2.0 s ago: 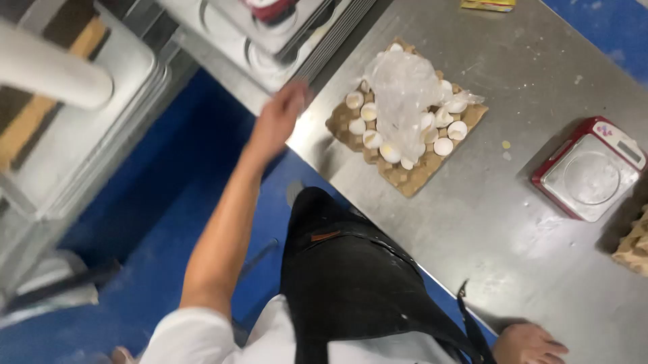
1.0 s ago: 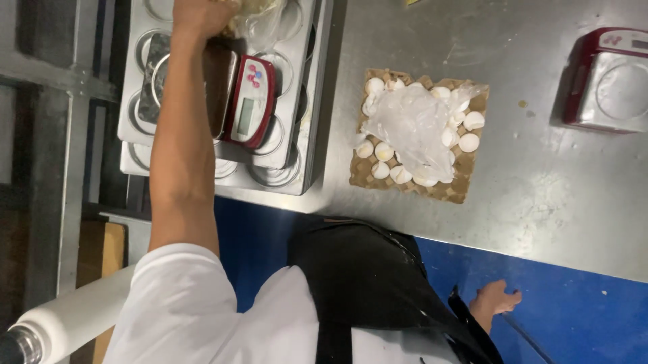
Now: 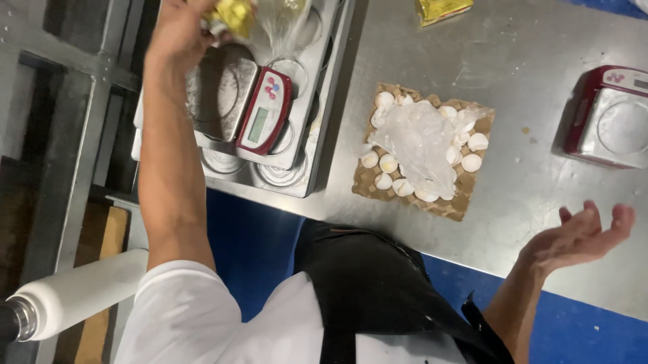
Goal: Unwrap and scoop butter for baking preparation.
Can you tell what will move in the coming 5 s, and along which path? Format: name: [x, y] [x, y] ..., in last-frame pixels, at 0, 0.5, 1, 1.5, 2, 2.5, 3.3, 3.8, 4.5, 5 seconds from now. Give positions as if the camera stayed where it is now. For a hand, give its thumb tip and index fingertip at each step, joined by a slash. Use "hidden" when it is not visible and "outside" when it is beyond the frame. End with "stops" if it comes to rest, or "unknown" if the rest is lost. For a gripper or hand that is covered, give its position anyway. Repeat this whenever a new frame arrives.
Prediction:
crumpled gold foil butter packet: [231, 16] [155, 2] [436, 73] [459, 40] stops
clear plastic bag: [283, 25] [283, 25] [283, 25] [273, 8] [287, 7] [282, 6] [272, 8] [275, 13] [299, 4] [447, 114]
butter block in gold foil: hidden outside outside outside outside outside outside outside [353, 39] [437, 166]
butter block in gold foil: hidden outside outside outside outside outside [289, 3] [291, 5] [343, 71] [430, 178]
left hand: outside outside [401, 65]/[395, 51] [268, 5]/outside [284, 7]/outside [290, 15]/outside [284, 21]/outside [278, 23]/outside [325, 74]/[346, 47] [435, 162]/[458, 146]
right hand: [591, 216]/[623, 209] [469, 139]/[490, 114] [465, 50]/[453, 50] [489, 33]/[498, 32] [310, 42]/[330, 25] [307, 46]/[319, 31] [314, 19]/outside [316, 19]/outside [365, 57]/[340, 49] [447, 156]/[423, 138]

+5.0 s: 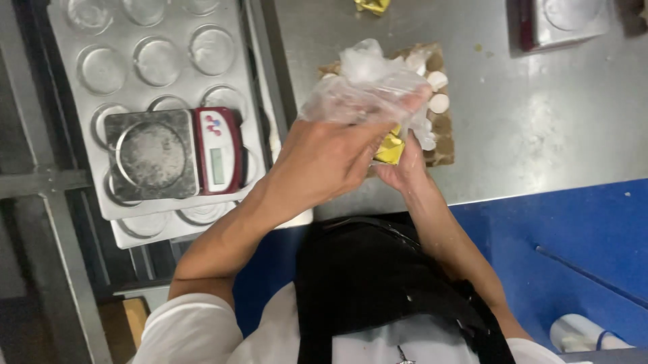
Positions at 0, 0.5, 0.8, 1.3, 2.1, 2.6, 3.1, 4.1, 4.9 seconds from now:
clear plastic bag: [364, 93] outside outside outside outside outside outside outside outside
butter block in gold foil: [390, 136] [563, 215] outside outside outside outside stops
butter block in gold foil: [388, 152] [568, 243] outside outside outside outside stops
left hand: [378, 141]/[394, 115] outside/[636, 134] outside outside outside outside outside outside outside
right hand: [400, 119]/[371, 109] [575, 169]/[553, 171] outside outside outside outside outside outside outside

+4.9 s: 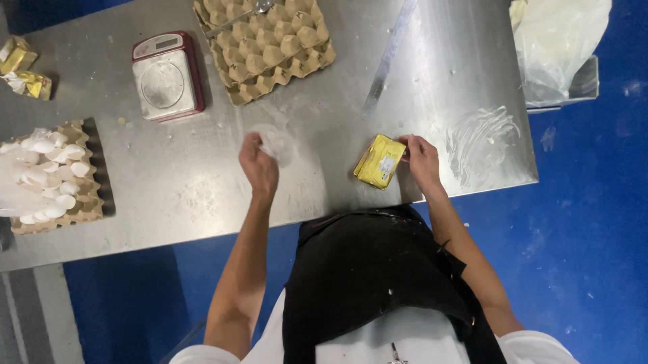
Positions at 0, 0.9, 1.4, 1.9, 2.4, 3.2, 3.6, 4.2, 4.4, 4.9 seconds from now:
clear plastic bag: [273, 145] [284, 115] [285, 106] stops
butter block in gold foil: [376, 163] [376, 163] [383, 154] [346, 155] [360, 143] [352, 152] [353, 151] [366, 181] [368, 184] [371, 177]
butter block in gold foil: [382, 161] [382, 161] [392, 160] [360, 157] [376, 141] [364, 148] [367, 151] [377, 186] stops
left hand: [261, 142]/[270, 139] [296, 138]/[288, 144] [398, 183]/[391, 133] [351, 152]/[342, 130] [353, 136]/[351, 115] [348, 154]/[350, 155] [368, 167]/[349, 163] [376, 190]/[355, 175] [380, 189]/[365, 178] [382, 206]/[379, 183]
right hand: [412, 135]/[399, 140] [408, 137]/[398, 139] [415, 138]/[403, 140] [389, 145]/[384, 136] [364, 156]/[381, 114] [363, 184]/[366, 135] [371, 182]/[376, 138] [371, 153]/[373, 151] [371, 152]/[374, 152] [370, 145]/[374, 151]

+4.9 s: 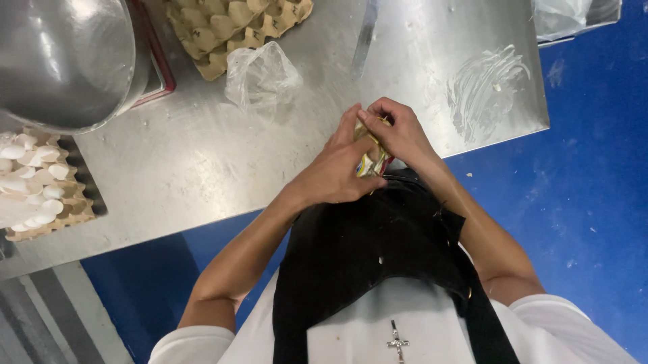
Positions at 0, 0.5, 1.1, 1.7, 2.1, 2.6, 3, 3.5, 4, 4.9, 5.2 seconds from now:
butter block in gold foil: [367, 150] [373, 149] [350, 147] [349, 150] [344, 149] [344, 145] [337, 145] [329, 144] [342, 146] [349, 129] [373, 127]
butter block in gold foil: [377, 160] [381, 161] [350, 164] [351, 166] [339, 168] [341, 162] [335, 163] [324, 164] [327, 166] [335, 153] [320, 154]
left hand: [380, 185]/[375, 159] [384, 187]/[371, 169] [341, 148]/[339, 150] [336, 179]/[343, 166] [336, 182]/[332, 157] [332, 181]/[334, 158] [327, 181]/[328, 161] [314, 181]/[311, 166] [316, 183]/[316, 166] [323, 155]/[311, 141] [296, 147]/[293, 141]
right hand: [362, 115]/[367, 120] [370, 122]/[370, 130] [356, 148]/[352, 130] [353, 152]/[351, 138] [347, 159]/[338, 136] [365, 147]/[341, 134] [356, 151]/[334, 134] [376, 129]/[365, 110] [359, 156]/[348, 143] [374, 121]/[356, 123] [384, 103]/[380, 110]

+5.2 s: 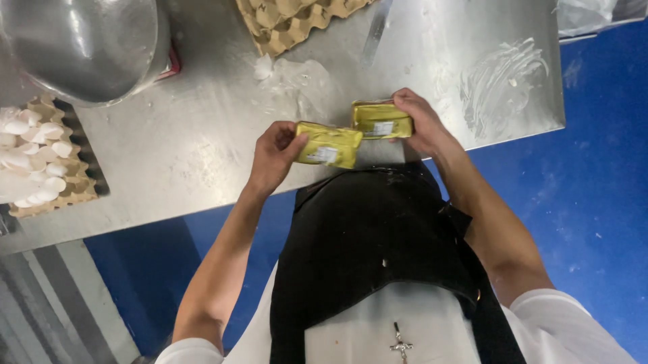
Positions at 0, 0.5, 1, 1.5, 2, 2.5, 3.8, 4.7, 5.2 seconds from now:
butter block in gold foil: [383, 120] [384, 127] [370, 114] [363, 118] [358, 105] [357, 125] [367, 133] [369, 128] [362, 127]
butter block in gold foil: [328, 146] [315, 151] [293, 153] stops
left hand: [304, 137]/[301, 131] [321, 130]/[304, 103] [369, 137]/[350, 119] [362, 129]/[350, 97] [358, 123]/[343, 98] [338, 132]/[328, 107] [352, 130]/[352, 122] [351, 130]/[346, 134] [341, 126]/[336, 137]
right hand: [396, 96]/[392, 103] [401, 96]/[396, 102] [376, 109]/[385, 77] [381, 118]/[376, 78] [369, 109]/[375, 95] [378, 114]/[377, 116] [389, 100]/[388, 104] [392, 97]/[390, 99] [394, 96]/[391, 101]

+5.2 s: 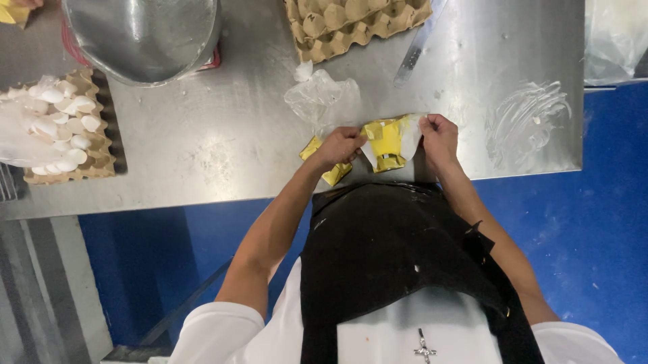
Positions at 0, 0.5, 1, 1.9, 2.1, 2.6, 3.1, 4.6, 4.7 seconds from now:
butter block in gold foil: [386, 143] [386, 143] [385, 144] [386, 143] [383, 141] [381, 138] [382, 137] [349, 73] [349, 73]
left hand: [366, 138]/[360, 148] [360, 137]/[352, 140] [356, 139]/[356, 128] [363, 141]/[363, 133] [358, 129]/[353, 126] [353, 121]/[351, 121] [346, 116]/[343, 120] [304, 88]/[305, 113] [308, 90]/[307, 115]

